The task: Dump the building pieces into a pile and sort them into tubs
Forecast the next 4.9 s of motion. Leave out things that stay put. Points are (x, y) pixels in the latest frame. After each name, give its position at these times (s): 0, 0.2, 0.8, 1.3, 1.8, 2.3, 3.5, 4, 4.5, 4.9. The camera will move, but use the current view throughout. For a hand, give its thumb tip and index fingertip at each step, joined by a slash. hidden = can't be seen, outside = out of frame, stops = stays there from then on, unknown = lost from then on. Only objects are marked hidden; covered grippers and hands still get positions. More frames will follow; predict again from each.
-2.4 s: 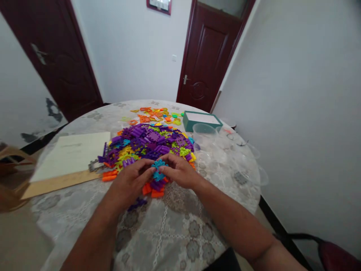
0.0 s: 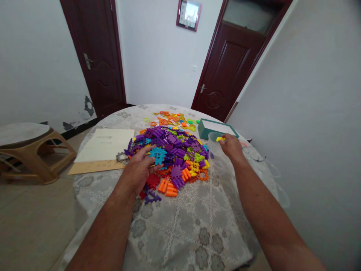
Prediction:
blue lattice pieces: (158, 155) (158, 156) (159, 156) (159, 156) (160, 156) (160, 156) (213, 171) (269, 161) (259, 174) (259, 174)
yellow ridged piece: (221, 139) (220, 140) (220, 140) (220, 143) (219, 140) (220, 148) stops
left hand: (158, 158)/(157, 147) (159, 158)/(157, 147) (159, 159)/(158, 147) (160, 158)/(159, 147) (160, 157)/(159, 148) (160, 157)/(159, 148) (184, 169)/(179, 167) (158, 151)/(155, 151) (157, 152)/(154, 151) (156, 155)/(154, 153)
right hand: (221, 140)/(222, 137) (221, 142)/(222, 138) (221, 142)/(222, 138) (221, 143)/(222, 140) (221, 141)/(222, 140) (222, 140)/(221, 141) (216, 168)/(214, 166) (272, 162)/(269, 159) (266, 157)/(263, 154) (193, 177)/(187, 169)

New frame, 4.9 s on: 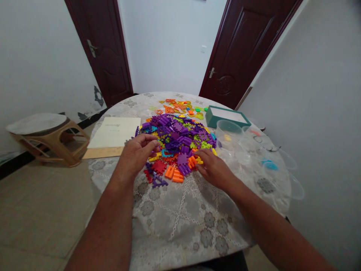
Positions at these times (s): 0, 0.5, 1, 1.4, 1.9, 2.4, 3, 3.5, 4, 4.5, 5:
orange ridged piece: (192, 162) (196, 158) (195, 158) (198, 157) (190, 164) (197, 160) (196, 161) (189, 165) (191, 166) (255, 137) (246, 156)
orange ridged piece: (178, 176) (178, 176) (181, 177) (178, 172) (182, 163) (197, 161) (196, 162) (189, 166) (191, 167) (255, 137) (246, 157)
orange ridged piece: (169, 172) (169, 172) (169, 172) (169, 172) (169, 172) (168, 188) (172, 167) (187, 165) (189, 167) (253, 136) (245, 157)
left hand: (160, 142)/(158, 140) (169, 178)/(174, 169) (179, 180)/(180, 169) (175, 178)/(179, 166) (180, 169)/(182, 160) (169, 192)/(174, 175) (179, 166)/(177, 166) (186, 160)/(188, 160) (188, 159)/(190, 158) (166, 146)/(164, 144) unknown
right hand: (198, 165)/(192, 156) (198, 162)/(197, 157) (199, 162)/(195, 155) (200, 159)/(198, 155) (192, 166)/(191, 162) (200, 162)/(196, 153) (200, 165)/(194, 156) (191, 170)/(188, 161) (193, 170)/(190, 158) (253, 141)/(253, 133) (258, 147)/(254, 142)

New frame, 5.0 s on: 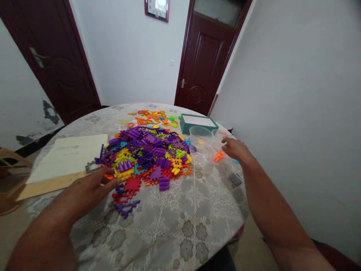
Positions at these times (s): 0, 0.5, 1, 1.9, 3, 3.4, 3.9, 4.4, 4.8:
purple triangle piece: (126, 208) (126, 208) (126, 208) (139, 211) (163, 184) (161, 177) (158, 177) (185, 143) (195, 123)
purple ridged piece: (164, 184) (164, 184) (164, 184) (164, 184) (163, 182) (162, 176) (157, 176) (185, 142) (196, 122)
right hand: (224, 148)/(221, 143) (155, 205)/(146, 200) (138, 216)/(135, 213) (147, 214)/(141, 209) (161, 188)/(160, 182) (160, 179)/(159, 176) (158, 177)/(157, 170) (186, 145)/(183, 140) (194, 126)/(195, 122)

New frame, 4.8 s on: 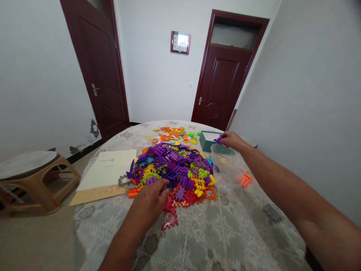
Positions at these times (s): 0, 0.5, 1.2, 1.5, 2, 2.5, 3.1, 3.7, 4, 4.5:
purple square piece: (180, 193) (180, 193) (180, 193) (180, 195) (185, 193) (169, 183) (170, 183) (178, 191) (184, 189) (197, 174)
purple ridged piece: hidden hidden hidden hidden hidden (183, 181) (187, 184) (181, 190) (185, 189) (198, 173)
left hand: (166, 190)/(170, 185) (164, 189)/(167, 185) (159, 194)/(164, 188) (165, 205)/(169, 195) (179, 201)/(179, 194) (165, 187)/(168, 187) (166, 186)/(168, 190) (179, 199)/(179, 196) (184, 196)/(183, 192) (183, 194)/(181, 190)
right hand: (218, 143)/(219, 139) (218, 139)/(220, 136) (195, 173)/(191, 171) (180, 200)/(179, 188) (185, 202)/(182, 183) (188, 187)/(181, 178) (189, 189)/(187, 183) (184, 199)/(182, 190) (186, 199)/(184, 183) (199, 177)/(197, 174)

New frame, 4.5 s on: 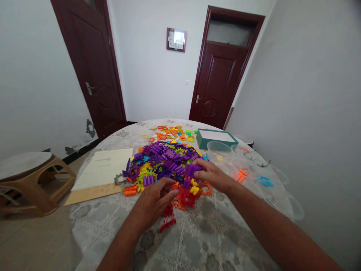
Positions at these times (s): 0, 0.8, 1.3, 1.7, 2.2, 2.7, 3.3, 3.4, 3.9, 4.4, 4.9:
red square piece: (162, 204) (162, 204) (163, 204) (162, 199) (175, 196) (162, 184) (167, 181) (167, 181) (168, 183) (170, 185) (180, 191)
red square piece: (188, 199) (188, 199) (187, 199) (182, 196) (179, 195) (164, 184) (166, 182) (166, 182) (168, 184) (170, 186) (180, 192)
orange lattice piece: hidden (170, 205) (170, 205) (170, 205) (170, 205) (175, 213) (183, 190) (187, 187) (197, 176) (243, 172) (243, 175)
left hand: (177, 191)/(176, 187) (150, 208)/(154, 202) (164, 214)/(163, 202) (159, 202)/(161, 204) (172, 191)/(174, 196) (165, 183)/(164, 183) (170, 180)/(165, 181) (171, 181)/(167, 181) (171, 183)/(168, 182) (171, 185)/(168, 189) (180, 190)/(177, 187)
right hand: (194, 174)/(192, 171) (210, 135)/(209, 132) (191, 197)/(185, 193) (190, 204)/(184, 202) (180, 194)/(179, 194) (180, 213)/(173, 200) (185, 196)/(182, 192) (188, 187)/(186, 181) (200, 173)/(197, 171) (251, 162)/(248, 157) (190, 188)/(186, 183)

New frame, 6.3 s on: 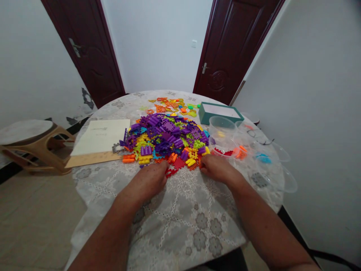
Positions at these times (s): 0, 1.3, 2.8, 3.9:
red triangle piece: (170, 172) (174, 166) stops
yellow ridged piece: (191, 162) (190, 163) (226, 128) (222, 132)
left hand: (165, 174)/(168, 173) (168, 166)/(169, 169) (168, 170)/(169, 171) (167, 169)/(168, 171)
right hand: (205, 168)/(204, 170) (194, 167)/(193, 164) (224, 129)/(225, 131) (213, 150)/(211, 144)

